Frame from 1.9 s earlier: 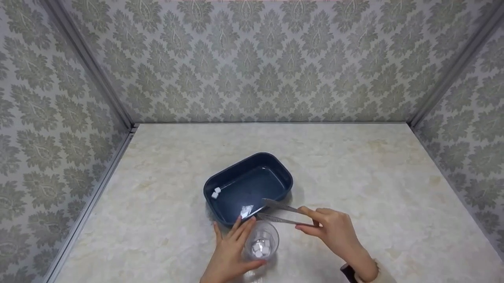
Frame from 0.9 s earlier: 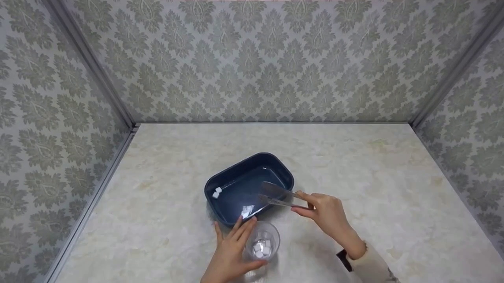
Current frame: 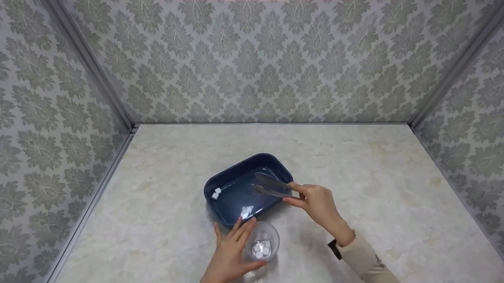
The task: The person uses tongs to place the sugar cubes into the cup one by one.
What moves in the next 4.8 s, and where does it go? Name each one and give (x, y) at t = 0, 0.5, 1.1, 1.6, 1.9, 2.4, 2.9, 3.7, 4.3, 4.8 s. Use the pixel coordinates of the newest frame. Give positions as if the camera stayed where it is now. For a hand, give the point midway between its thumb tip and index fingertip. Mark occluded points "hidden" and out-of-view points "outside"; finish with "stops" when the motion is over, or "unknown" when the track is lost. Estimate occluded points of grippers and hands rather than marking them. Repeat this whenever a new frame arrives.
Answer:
metal tongs: (281, 190) (275, 185) (265, 181) (258, 181) (256, 181) (252, 180) (244, 184) (240, 186) (237, 187) (236, 188)
right hand: (281, 192) (275, 186) (266, 183) (258, 182) (256, 181) (251, 180) (243, 184) (238, 185) stops

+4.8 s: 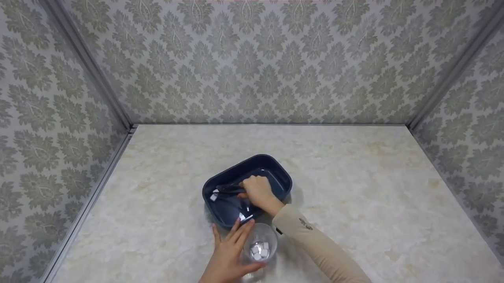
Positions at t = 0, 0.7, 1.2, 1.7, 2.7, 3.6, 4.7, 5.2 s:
metal tongs: (235, 189) (236, 190) (246, 187) (255, 185) (273, 186) (285, 196) (293, 216) (294, 227)
white sugar cube: (215, 191) (216, 190) (223, 187) (230, 183) (245, 180) (256, 185) (258, 205) (257, 220)
right hand: (235, 188) (236, 188) (244, 187) (253, 185) (271, 187) (287, 198) (294, 218) (294, 228)

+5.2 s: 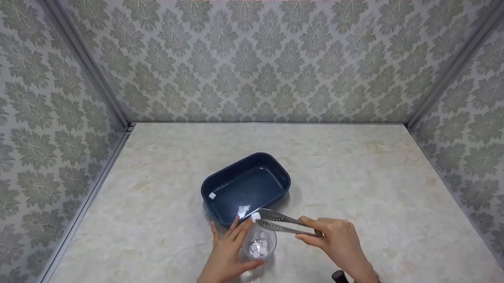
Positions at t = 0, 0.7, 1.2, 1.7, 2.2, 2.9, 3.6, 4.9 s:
metal tongs: (292, 225) (293, 234) (293, 236) (293, 236) (293, 236) (292, 227) (289, 210) (270, 182)
white sugar cube: (256, 217) (258, 227) (258, 231) hidden hidden hidden hidden hidden
right hand: (292, 226) (293, 235) (293, 237) (293, 236) (292, 237) (293, 228) (291, 213) (271, 185)

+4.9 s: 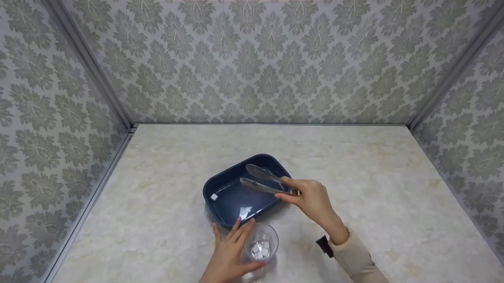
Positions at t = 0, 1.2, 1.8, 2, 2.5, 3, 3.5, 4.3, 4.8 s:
metal tongs: (272, 184) (250, 174) (241, 181) (239, 183) (237, 185) (233, 189) stops
right hand: (273, 186) (250, 174) (241, 180) (238, 182) (237, 186) (234, 188) stops

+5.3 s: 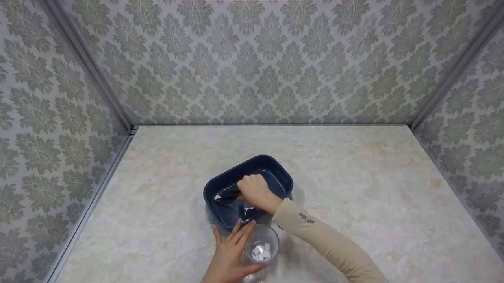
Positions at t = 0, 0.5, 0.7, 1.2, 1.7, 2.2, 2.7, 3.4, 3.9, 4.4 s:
metal tongs: (234, 192) (237, 192) (240, 192) (250, 189) (260, 187) (267, 188) (274, 186) (283, 187) (290, 194) (305, 205)
white sugar cube: (217, 197) (220, 197) (221, 196) (230, 192) (239, 188) (242, 187) (249, 182) (254, 180) (258, 183) (269, 190)
right hand: (237, 192) (240, 192) (243, 192) (253, 190) (261, 188) (267, 189) (275, 187) (283, 190) (292, 195) (308, 207)

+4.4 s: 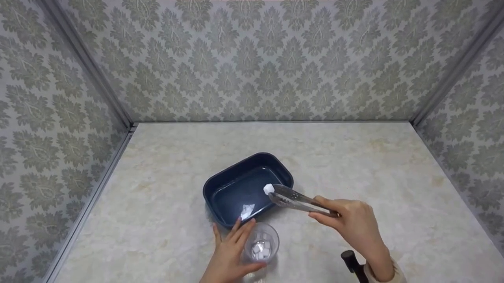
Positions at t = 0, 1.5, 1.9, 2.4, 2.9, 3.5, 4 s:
metal tongs: (305, 204) (298, 237) (295, 239) (295, 240) (296, 239) (301, 236) (311, 224)
white sugar cube: (269, 189) (261, 228) (258, 231) hidden hidden hidden hidden
right hand: (308, 206) (300, 238) (295, 240) (296, 240) (297, 239) (302, 236) (313, 226)

